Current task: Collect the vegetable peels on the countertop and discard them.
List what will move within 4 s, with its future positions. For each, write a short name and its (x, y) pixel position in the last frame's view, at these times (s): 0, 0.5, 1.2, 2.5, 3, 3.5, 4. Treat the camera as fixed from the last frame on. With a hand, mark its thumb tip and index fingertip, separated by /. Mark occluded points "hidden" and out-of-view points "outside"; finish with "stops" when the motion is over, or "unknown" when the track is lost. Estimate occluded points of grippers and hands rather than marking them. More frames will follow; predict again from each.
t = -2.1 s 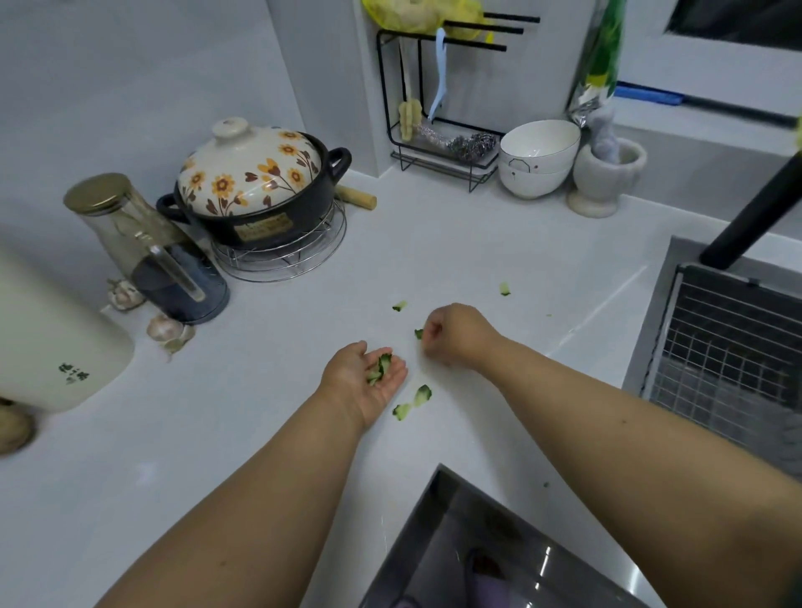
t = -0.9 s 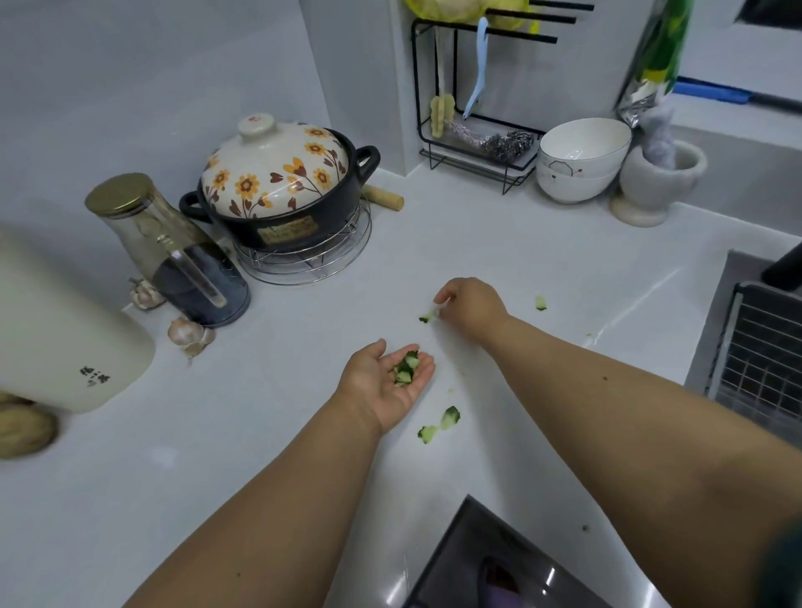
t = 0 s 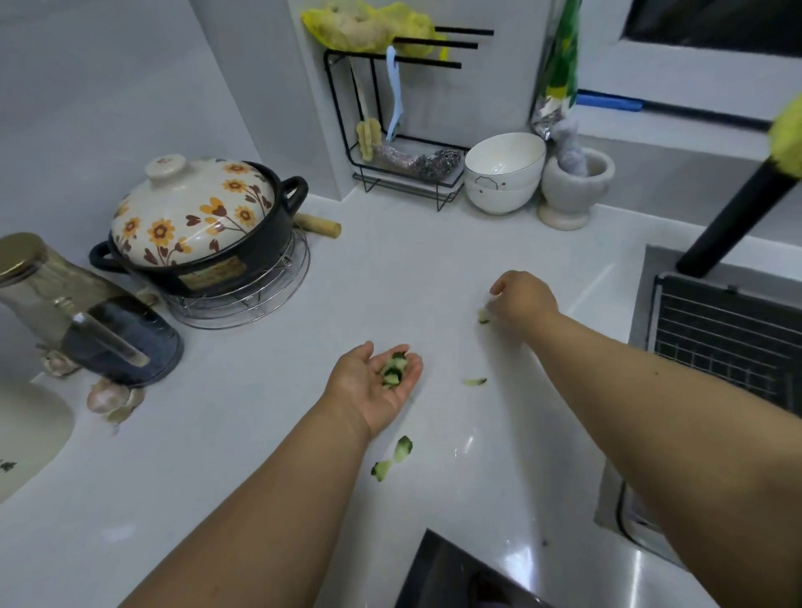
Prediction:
handful of green cucumber peels: (393, 370) (410, 372) (398, 390) (318, 453) (308, 464) (392, 445) (556, 468)
left hand: (376, 344)/(413, 349) (395, 343)/(430, 353) (383, 361)/(422, 369) (299, 424)/(339, 427) (290, 436)/(329, 439) (377, 415)/(420, 420) (542, 428)/(595, 459)
right hand: (493, 303)/(496, 296) (447, 329)/(445, 328) (473, 373)/(477, 378) (390, 437)/(380, 428) (395, 460)/(388, 464) (413, 426)/(399, 410) (688, 424)/(679, 418)

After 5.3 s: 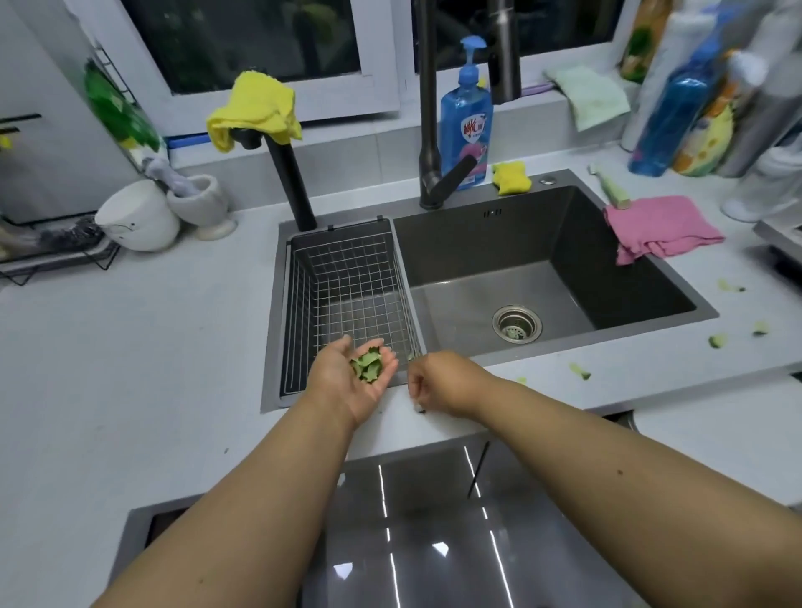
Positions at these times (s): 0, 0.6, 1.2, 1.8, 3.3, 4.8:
handful of green cucumber peels: (367, 365) (453, 345) (447, 362) (508, 351) (655, 337) (720, 320)
left hand: (351, 340)/(387, 345) (441, 315)/(476, 330) (445, 333)/(465, 349) (499, 322)/(536, 339) (640, 310)/(680, 325) (709, 298)/(753, 304)
right hand: (420, 396)/(415, 394) (506, 352)/(504, 345) (525, 373)/(513, 371) (536, 334)/(525, 334) (708, 341)/(714, 336) (738, 295)/(747, 294)

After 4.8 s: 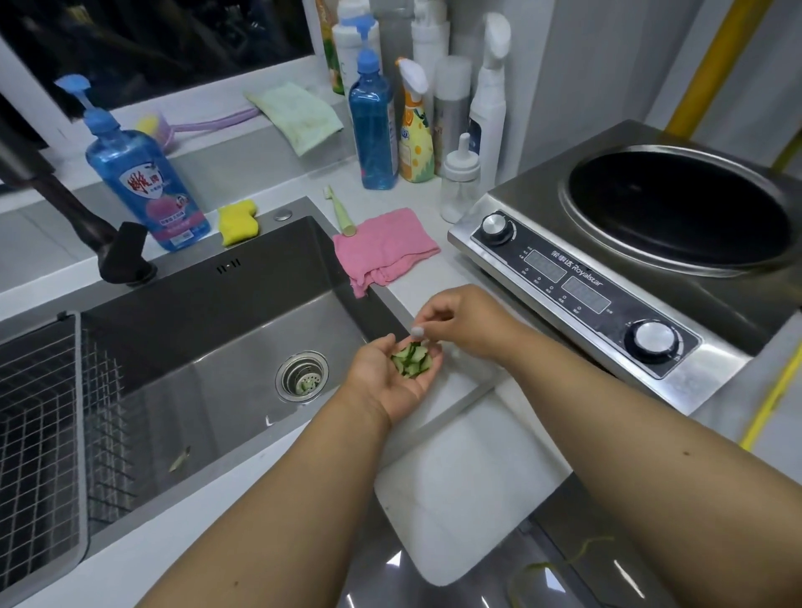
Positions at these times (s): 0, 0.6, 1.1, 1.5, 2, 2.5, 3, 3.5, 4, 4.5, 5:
handful of green cucumber peels: (411, 360) (381, 364) (405, 354) (416, 384) (441, 460) (435, 480) (432, 485) (432, 486) (424, 487) (416, 486) (413, 484)
white trash bin lid: (464, 483) (464, 483) (464, 483) (464, 483) (464, 483) (464, 483) (464, 483) (464, 483) (464, 483) (487, 514) (537, 567)
left hand: (400, 337)/(432, 337) (370, 338)/(399, 339) (394, 329)/(424, 333) (408, 354)/(442, 364) (439, 434)/(471, 455) (435, 454)/(466, 478) (433, 458)/(463, 482) (433, 459)/(463, 486) (422, 458)/(456, 485) (417, 456)/(448, 485) (411, 457)/(438, 472)
right hand: (413, 333)/(418, 332) (445, 295)/(451, 291) (407, 304)/(406, 303) (441, 349)/(441, 345) (537, 442)/(537, 476) (540, 533)/(529, 535) (528, 526)/(524, 540) (535, 522)/(524, 530) (526, 525)/(514, 522) (543, 541)/(519, 540) outside

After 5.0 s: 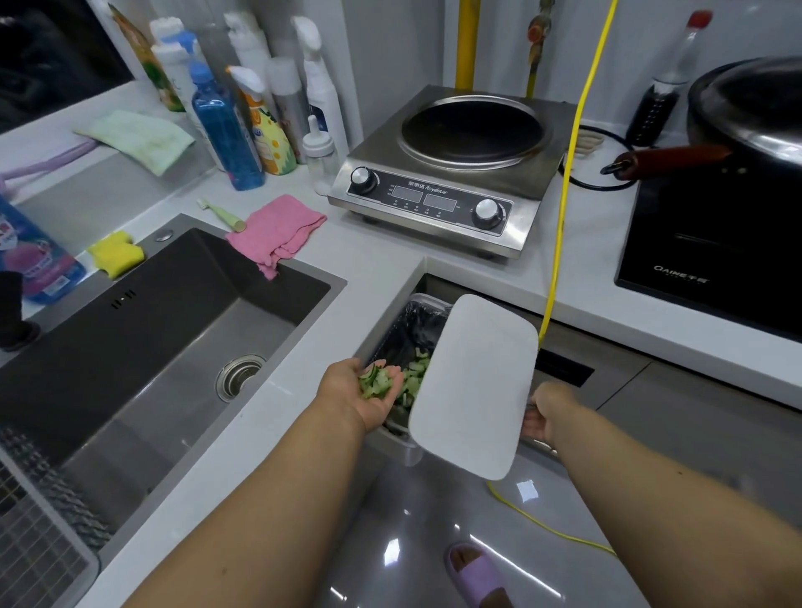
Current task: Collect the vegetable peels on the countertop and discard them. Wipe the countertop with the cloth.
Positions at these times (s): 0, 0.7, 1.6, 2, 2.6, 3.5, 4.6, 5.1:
handful of green cucumber peels: (375, 381) (410, 379) hidden hidden hidden hidden hidden hidden
white trash bin lid: (475, 386) (476, 386) (417, 367) (406, 362) stops
pink cloth: (276, 231) (276, 231) (276, 231) (276, 231) (276, 231) (276, 231) (277, 229) (215, 213)
light green toothbrush: (224, 217) (224, 217) (224, 217) (224, 217) (224, 217) (224, 217) (204, 204) (147, 208)
left hand: (365, 357)/(388, 361) (328, 328)/(382, 358) (291, 311)/(346, 316) (259, 304)/(316, 304) (213, 270)/(269, 275) (170, 258)/(203, 272) (209, 188)/(223, 204) (144, 213)/(154, 202)
right hand: (537, 401)/(518, 408) (535, 404)/(518, 405) (463, 352)/(461, 356) (418, 309)/(408, 303) (323, 218)/(306, 257) (249, 222)/(231, 257) (229, 228)/(240, 216) (171, 229)/(178, 209)

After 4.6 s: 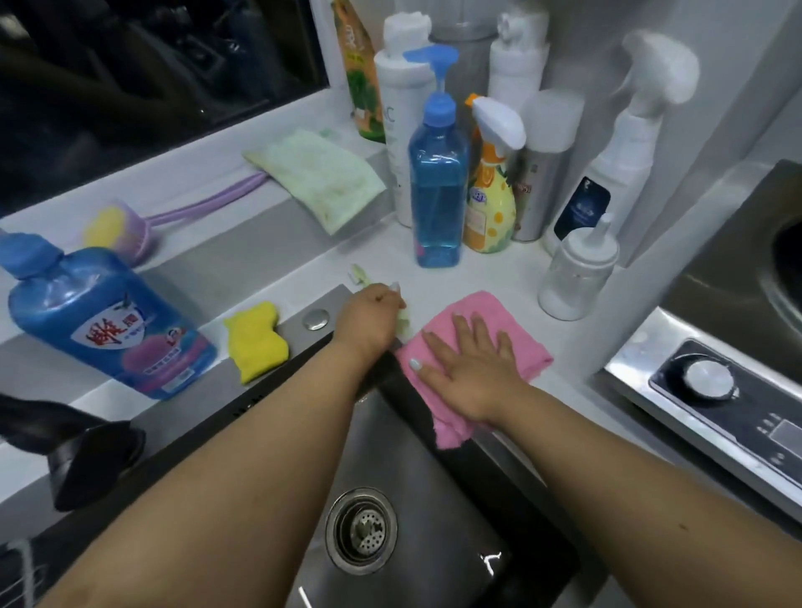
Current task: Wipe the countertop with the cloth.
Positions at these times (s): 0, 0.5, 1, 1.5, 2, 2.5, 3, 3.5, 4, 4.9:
pink cloth: (474, 361) (384, 296) (436, 334) (512, 392) (571, 441) (635, 532) (644, 538) outside outside outside
light green toothbrush: (382, 301) (309, 301) (344, 295) (428, 302) (445, 302) stops
left hand: (396, 281)/(408, 307) (302, 307)/(322, 299) (353, 302)/(362, 291) (439, 306)/(437, 302) (436, 433)/(437, 421) outside outside outside outside unknown
right hand: (413, 360)/(423, 324) (327, 318)/(338, 279) (390, 338)/(391, 300) (482, 392)/(470, 342) (530, 448)/(530, 391) (575, 552)/(587, 475) (587, 584)/(580, 494) outside outside outside

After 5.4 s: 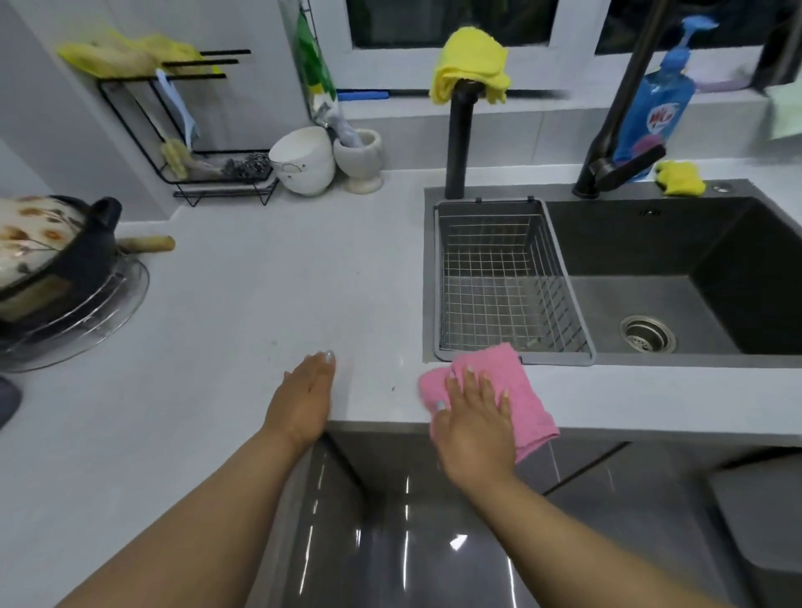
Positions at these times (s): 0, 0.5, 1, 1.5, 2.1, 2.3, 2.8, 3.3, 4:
pink cloth: (489, 399) (378, 357) (383, 287) (385, 225) (291, 272) (326, 260) (310, 246) (180, 334) (311, 282)
left hand: (328, 357)/(328, 349) (301, 348)/(317, 347) (247, 314)/(244, 305) (249, 284)/(247, 284) (222, 281)/(208, 277) (200, 315)/(191, 309) (161, 360)/(153, 360) (132, 358)/(97, 360) (171, 359)/(180, 350)
right hand: (446, 399)/(452, 363) (337, 359)/(336, 332) (345, 294)/(347, 265) (351, 230)/(357, 209) (261, 295)/(252, 268) (296, 275)/(293, 256) (281, 246)/(283, 234) (153, 357)/(131, 341) (277, 279)/(287, 281)

